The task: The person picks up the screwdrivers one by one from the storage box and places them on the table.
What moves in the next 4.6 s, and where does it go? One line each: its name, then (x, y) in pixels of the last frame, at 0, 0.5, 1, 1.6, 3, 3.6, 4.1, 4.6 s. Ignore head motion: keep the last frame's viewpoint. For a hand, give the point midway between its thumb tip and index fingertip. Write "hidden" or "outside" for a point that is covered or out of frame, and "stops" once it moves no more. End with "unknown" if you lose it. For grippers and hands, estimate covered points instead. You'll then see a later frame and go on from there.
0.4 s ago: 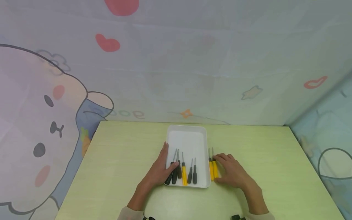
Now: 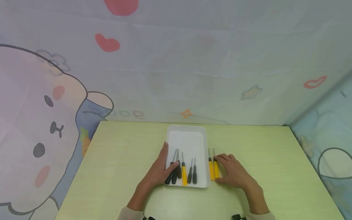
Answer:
right hand: (211, 165) (211, 164) (211, 165) (212, 164) (210, 157) (205, 158) (201, 160) (198, 161)

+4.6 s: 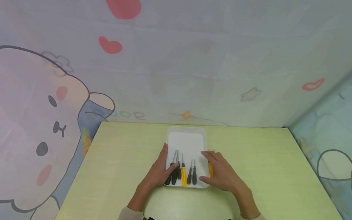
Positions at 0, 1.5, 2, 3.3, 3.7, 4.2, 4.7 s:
right hand: (198, 162) (192, 168) (191, 170) stops

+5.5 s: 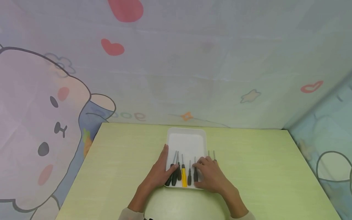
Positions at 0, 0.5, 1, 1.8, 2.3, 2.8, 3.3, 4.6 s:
small black screwdriver: (196, 171) (197, 169) (199, 167) (201, 165) (202, 164) (206, 162) (209, 161) (216, 161)
right hand: (192, 171) (192, 169) (195, 167) (197, 166) (198, 165) (201, 163) (204, 162) (211, 161)

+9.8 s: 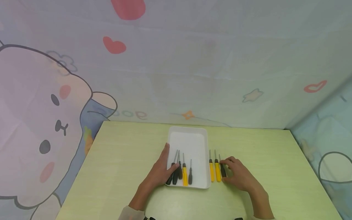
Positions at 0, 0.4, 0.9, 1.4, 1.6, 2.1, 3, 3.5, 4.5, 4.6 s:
right hand: (217, 167) (218, 166) (218, 161) (216, 159) (215, 158) (208, 158) (197, 160) (196, 160) (191, 164) (190, 165)

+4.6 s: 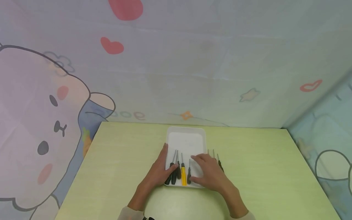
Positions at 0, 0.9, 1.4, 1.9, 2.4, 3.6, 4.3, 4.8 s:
small black screwdriver: (189, 173) (189, 173) (189, 172) (190, 171) (190, 171) (191, 170) (191, 168) (195, 165)
right hand: (189, 164) (186, 169) (185, 171) (186, 171) (186, 171) (188, 171) (188, 168) (191, 166)

